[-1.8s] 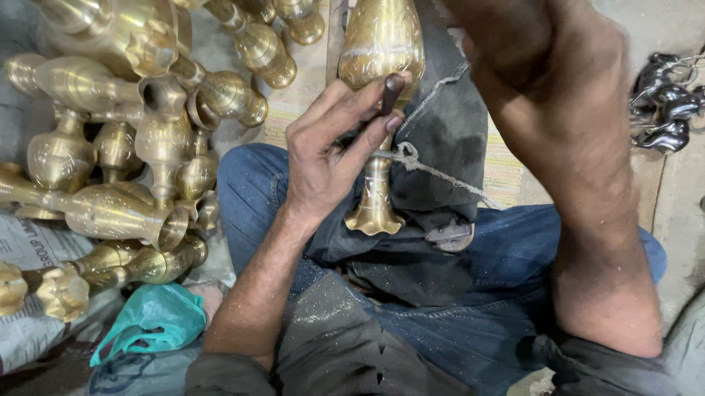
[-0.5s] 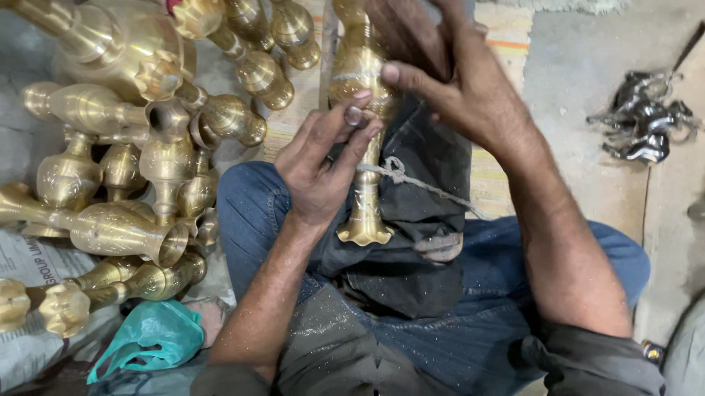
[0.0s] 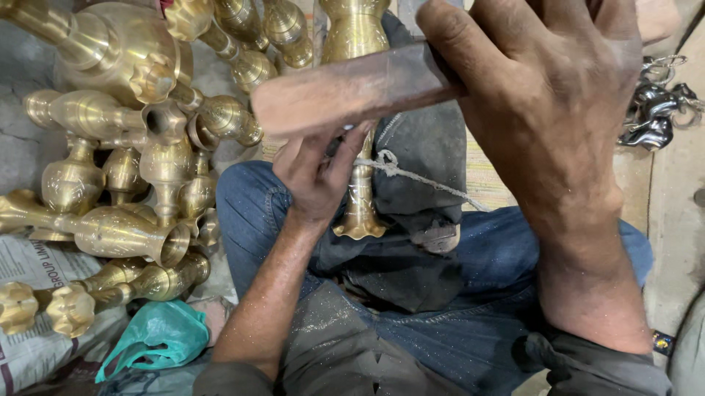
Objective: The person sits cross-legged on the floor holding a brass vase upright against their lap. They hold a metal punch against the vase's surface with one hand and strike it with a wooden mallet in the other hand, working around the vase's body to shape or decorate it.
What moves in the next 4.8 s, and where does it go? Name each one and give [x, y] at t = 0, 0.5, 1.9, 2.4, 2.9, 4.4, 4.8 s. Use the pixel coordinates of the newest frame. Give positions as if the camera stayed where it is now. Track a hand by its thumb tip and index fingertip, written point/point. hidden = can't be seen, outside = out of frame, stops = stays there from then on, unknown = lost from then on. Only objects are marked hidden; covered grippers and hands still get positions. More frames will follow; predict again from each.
wooden mallet: [413, 75] [417, 69] [412, 75] [416, 54] [409, 60] [472, 41] [453, 35]
metal punch: hidden hidden hidden [355, 104] hidden [369, 95] [369, 95]
left hand: [364, 131]/[342, 112] [357, 130]/[340, 119] [365, 125]/[354, 104] [369, 123]/[352, 101] [370, 121]/[354, 100] [376, 124]/[363, 88] [376, 123]/[365, 85]
right hand: [455, 68]/[450, 21] [478, 55]/[477, 21] [482, 57]/[480, 48] [489, 85]/[476, 39] [477, 63]/[466, 43] [459, 60]/[470, 30] [486, 72]/[483, 35]

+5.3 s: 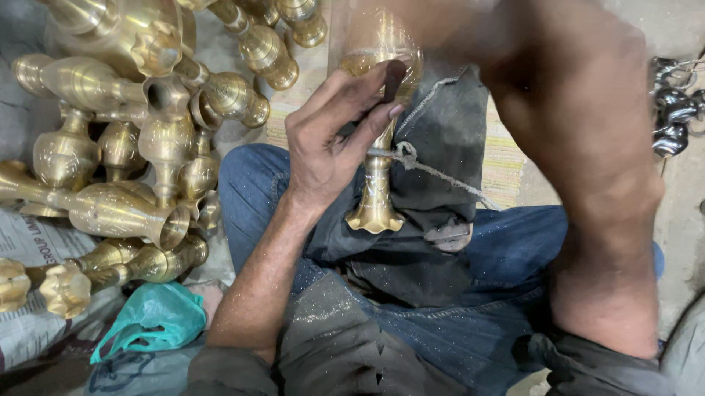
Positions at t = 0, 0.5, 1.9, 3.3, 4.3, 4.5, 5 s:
wooden mallet: [468, 27] [462, 45] [437, 26] [490, 33] [511, 19] [570, 33] [555, 30]
metal punch: [392, 81] [392, 92] [398, 89] [408, 78] stops
left hand: [396, 112]/[384, 69] [395, 115]/[385, 78] [392, 122]/[386, 79] [398, 118]/[401, 81] [398, 114]/[404, 71] stops
right hand: [492, 47]/[510, 9] [518, 46]/[520, 23] [472, 45]/[497, 24] [514, 50]/[536, 23] [498, 56]/[519, 47] [508, 51]/[538, 43] [508, 55]/[534, 35]

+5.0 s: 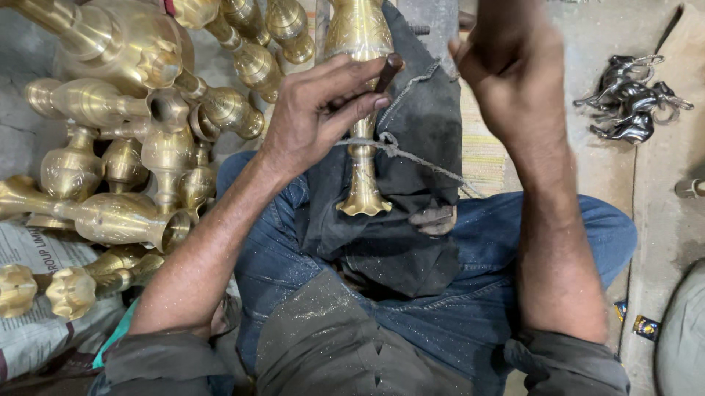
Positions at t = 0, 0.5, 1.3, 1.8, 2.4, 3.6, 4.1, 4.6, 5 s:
wooden mallet: [504, 22] [440, 46] [501, 28] [487, 33] [450, 29] [472, 18] [482, 20] [509, 23] [535, 27]
metal punch: [388, 74] [384, 84] [394, 73] [393, 74] [373, 59] [393, 68] stops
left hand: [380, 110]/[384, 69] [381, 108]/[385, 69] [379, 107]/[385, 66] [380, 107]/[387, 63] [370, 94]/[371, 66] [383, 105]/[385, 58] stops
right hand: [469, 47]/[487, 27] [471, 54]/[486, 36] [492, 49]/[503, 12] [467, 43]/[495, 27] [439, 58]/[464, 9] [477, 44]/[504, 37] [473, 58]/[495, 40] [486, 36]/[491, 11] [489, 23]/[505, 35]

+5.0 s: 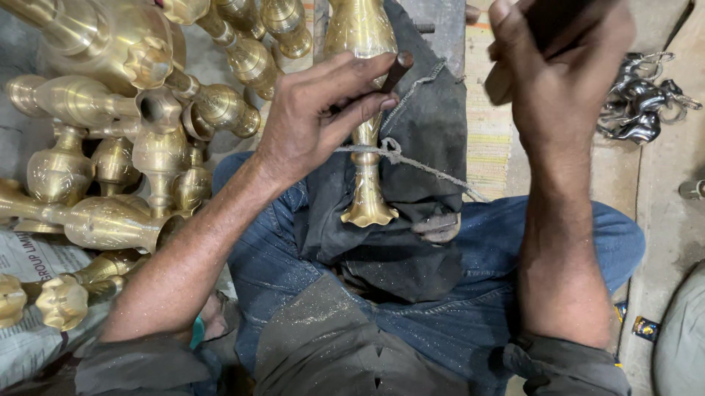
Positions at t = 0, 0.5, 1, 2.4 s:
wooden mallet: [551, 31] [532, 25] [476, 19] [536, 32]
right hand: [501, 25]/[518, 38] [484, 38]/[513, 55] [486, 42]/[516, 55] [511, 52]/[521, 26]

